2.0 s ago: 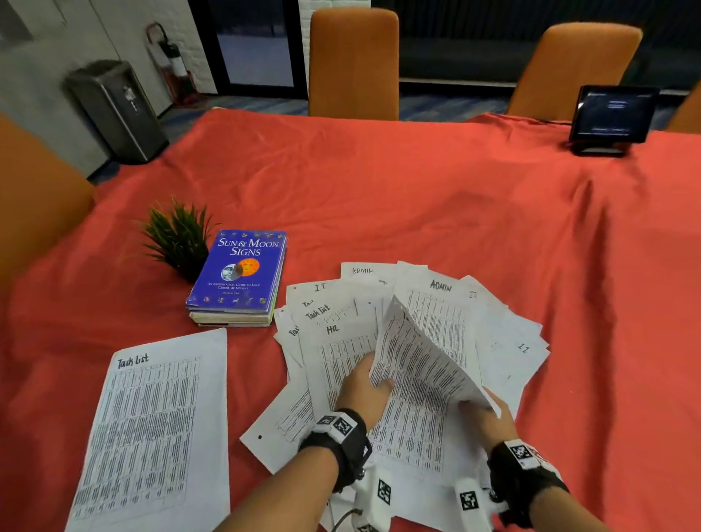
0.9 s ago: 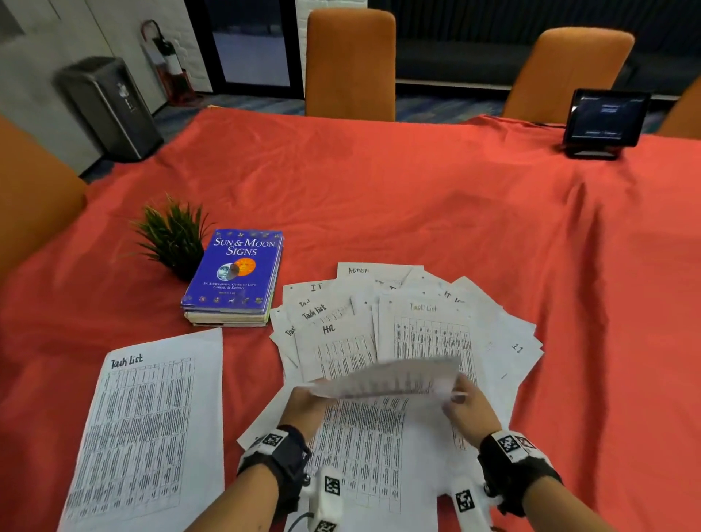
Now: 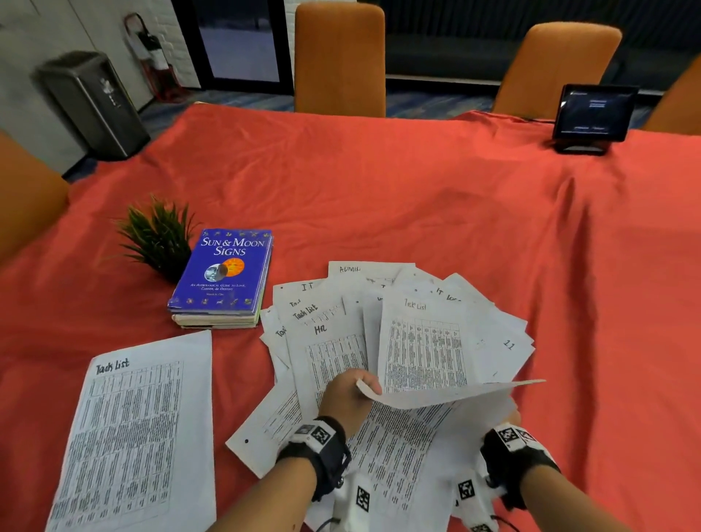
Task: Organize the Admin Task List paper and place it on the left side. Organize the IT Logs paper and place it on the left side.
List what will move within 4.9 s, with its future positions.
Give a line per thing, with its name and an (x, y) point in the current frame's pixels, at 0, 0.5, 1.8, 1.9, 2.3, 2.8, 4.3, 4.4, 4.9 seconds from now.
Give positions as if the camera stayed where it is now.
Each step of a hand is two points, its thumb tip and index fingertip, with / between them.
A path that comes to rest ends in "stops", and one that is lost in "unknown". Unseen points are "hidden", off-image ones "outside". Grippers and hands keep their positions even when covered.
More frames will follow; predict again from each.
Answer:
stack of Task List and Admin papers: (414, 428) (426, 414) (356, 282) (351, 306) (345, 321) (340, 314) (140, 447) (141, 447) (134, 439)
left hand: (364, 395)/(380, 400) (376, 378)/(375, 385) (291, 291)/(279, 275) (285, 295)/(271, 277) (293, 310)/(277, 287) (286, 340)/(270, 325) (66, 473)/(71, 468) (70, 473)/(67, 476) (172, 406)/(175, 401)
right hand: (489, 408)/(494, 405) (473, 398)/(481, 395) (423, 287)/(418, 273) (416, 294)/(411, 278) (403, 306)/(396, 297) (390, 327)/(380, 314) (399, 372)/(393, 359) (402, 374)/(395, 360) (440, 394)/(471, 384)

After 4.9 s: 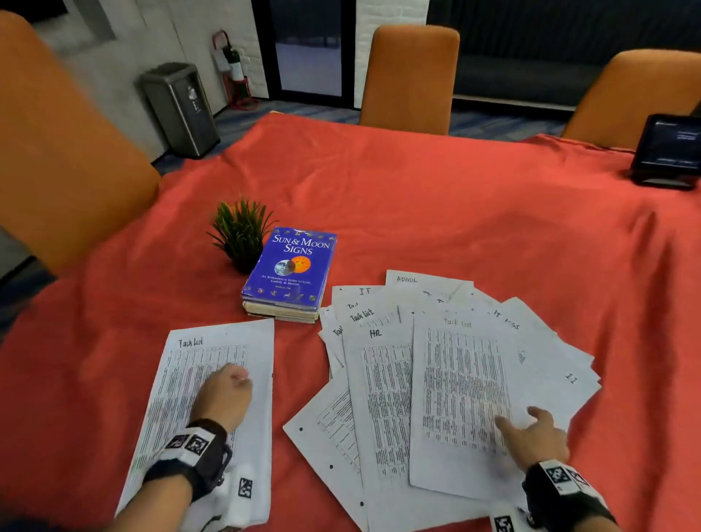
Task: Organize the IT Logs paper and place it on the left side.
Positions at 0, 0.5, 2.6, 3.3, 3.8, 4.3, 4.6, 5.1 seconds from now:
paper stack with faint Task List heading: (466, 395) (466, 395) (475, 411) (497, 425) (454, 425) (462, 402) (456, 396) (447, 369)
left hand: (241, 384)/(242, 379) (399, 413)/(388, 396) (405, 437)/(420, 415) (435, 405)/(437, 403) (395, 395)/(398, 419) (413, 402)/(408, 406) (412, 419)/(418, 408) (387, 394)/(403, 370)
right hand: (495, 417)/(529, 412) (488, 438)/(521, 423) (502, 418)/(502, 413) (541, 424)/(535, 422) (498, 425)/(503, 423) (511, 391)/(505, 374) (497, 384)/(492, 368) (495, 357)/(489, 344)

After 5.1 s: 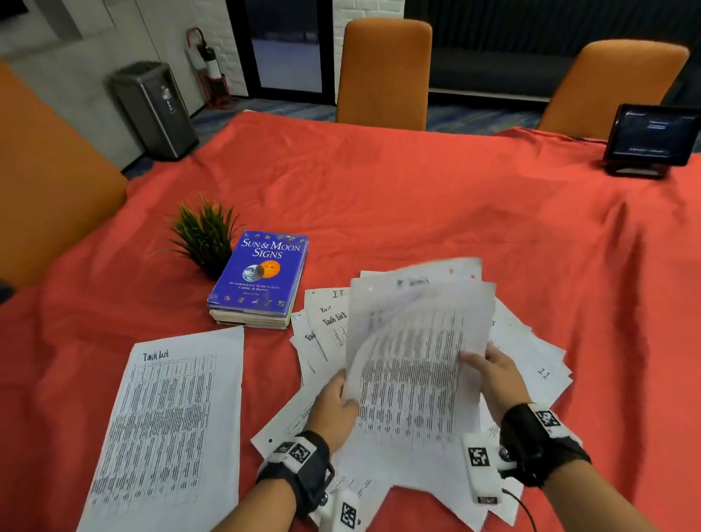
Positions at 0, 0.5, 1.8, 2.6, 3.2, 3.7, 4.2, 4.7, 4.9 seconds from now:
paper stack with faint Task List heading: (414, 373) (381, 336) (373, 342) (209, 392) (165, 430) (172, 420) stops
stack of IT Logs papers: (494, 339) (494, 339) (494, 339) (494, 339) (494, 339) (494, 339) (494, 339) (442, 371) (447, 372)
left hand: (355, 401)/(370, 375) (327, 331)/(312, 299) (309, 326)/(307, 305) (147, 403)/(159, 397) (108, 447)/(120, 448) (119, 429)/(107, 428) (291, 410)/(289, 401) (336, 408)/(345, 407) (358, 382)/(356, 394)
right hand: (463, 357)/(457, 344) (447, 323)/(448, 307) (429, 332)/(417, 322) (375, 362)/(373, 348) (403, 411)/(400, 398) (417, 412)/(415, 399) (451, 423)/(478, 415) (457, 429)/(477, 413) (459, 436)/(471, 412)

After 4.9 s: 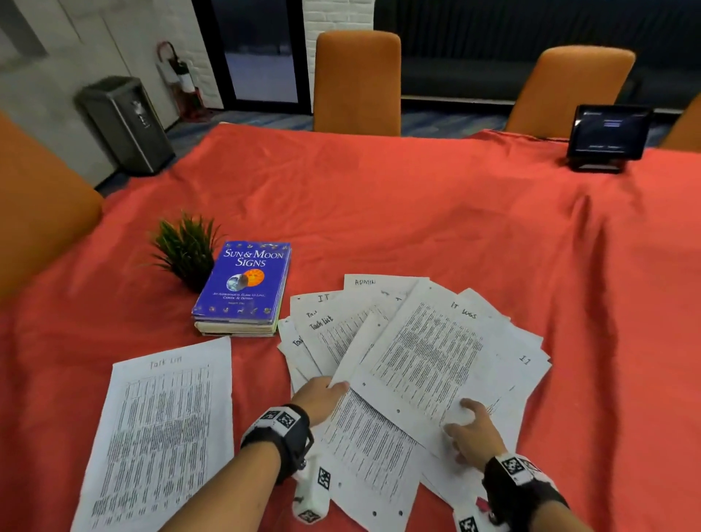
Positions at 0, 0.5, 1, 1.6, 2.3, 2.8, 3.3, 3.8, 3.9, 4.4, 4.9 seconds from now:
stack of IT Logs papers: (427, 360) (429, 356) (415, 294) (365, 323) (399, 362) (482, 436) (467, 418) (415, 422) (410, 419) (415, 357) (366, 346)
left hand: (347, 382)/(345, 394) (361, 375)/(367, 374) (331, 364)/(336, 344) (312, 322)/(302, 303) (336, 318)/(346, 305) (346, 354)/(342, 349) (353, 404)/(353, 411) (354, 435)/(339, 436) (370, 416)/(358, 419) (347, 368)/(358, 345) (304, 321)/(275, 295)
right hand: (448, 427)/(458, 404) (460, 415)/(469, 405) (451, 337)/(443, 323) (425, 323)/(428, 307) (440, 357)/(439, 347) (524, 456)/(525, 457) (513, 434)/(513, 435) (472, 427)/(463, 420) (464, 423)/(457, 416) (459, 343)/(456, 328) (424, 315)/(423, 297)

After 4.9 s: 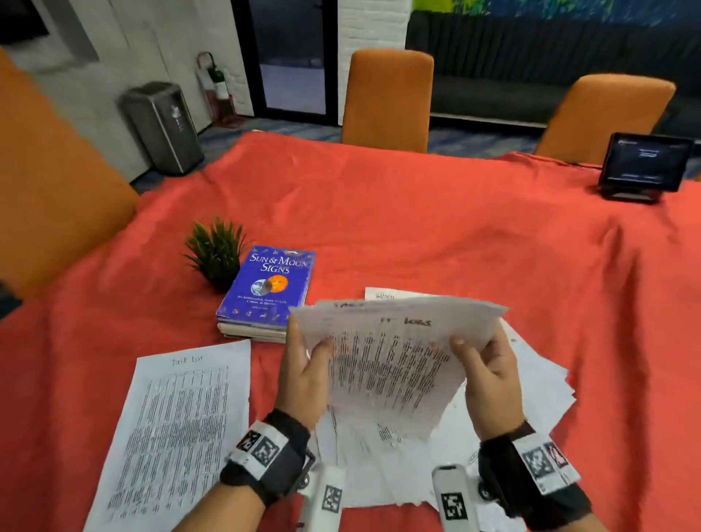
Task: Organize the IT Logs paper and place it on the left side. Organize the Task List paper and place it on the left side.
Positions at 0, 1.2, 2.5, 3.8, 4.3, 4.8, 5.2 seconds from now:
stack of IT Logs papers: (392, 364) (387, 361) (179, 440) stops
paper stack with bold Task List heading: (383, 351) (383, 351) (383, 351) (383, 351) (383, 351) (401, 380) (399, 378)
left hand: (333, 334)/(303, 305) (326, 356)/(312, 323) (121, 448)/(131, 454) (332, 386)/(323, 386) (337, 370)/(325, 349) (346, 377)/(337, 354) (351, 371)/(335, 348)
right hand: (454, 339)/(455, 320) (440, 365)/(429, 348) (433, 418)/(429, 409) (444, 456)/(444, 440) stops

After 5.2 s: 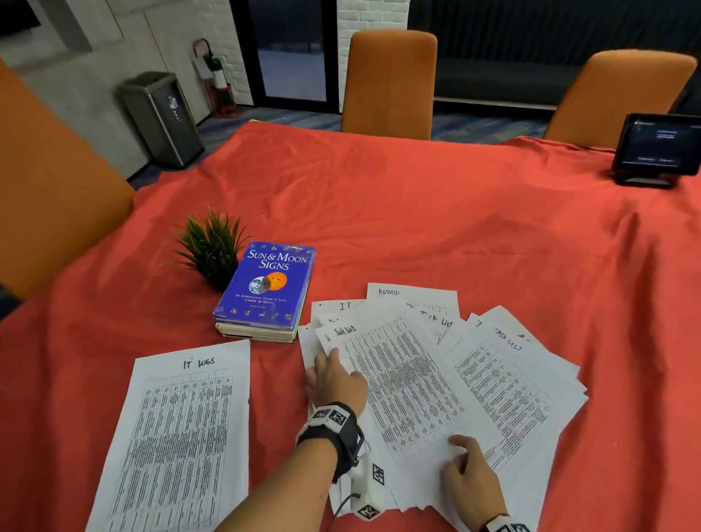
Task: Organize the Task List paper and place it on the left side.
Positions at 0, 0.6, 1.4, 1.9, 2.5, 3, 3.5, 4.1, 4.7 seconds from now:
paper stack with bold Task List heading: (401, 384) (404, 383) (384, 426) (374, 423) (370, 427) (383, 430) (375, 413) (385, 337) (374, 341)
left hand: (353, 371)/(336, 347) (360, 361)/(366, 342) (340, 423)/(332, 395) (327, 400)/(328, 407) (314, 412)/(317, 407) (323, 409)/(324, 407) (329, 380)/(329, 376) (309, 323)/(310, 294) (308, 329)/(304, 300)
right hand: (449, 463)/(447, 444) (462, 428)/(469, 408) (440, 431)/(428, 414) (525, 434)/(556, 434) (516, 419)/(507, 426) (468, 405)/(455, 408) (431, 365)/(437, 345) (456, 341)/(447, 325) (436, 333)/(425, 313)

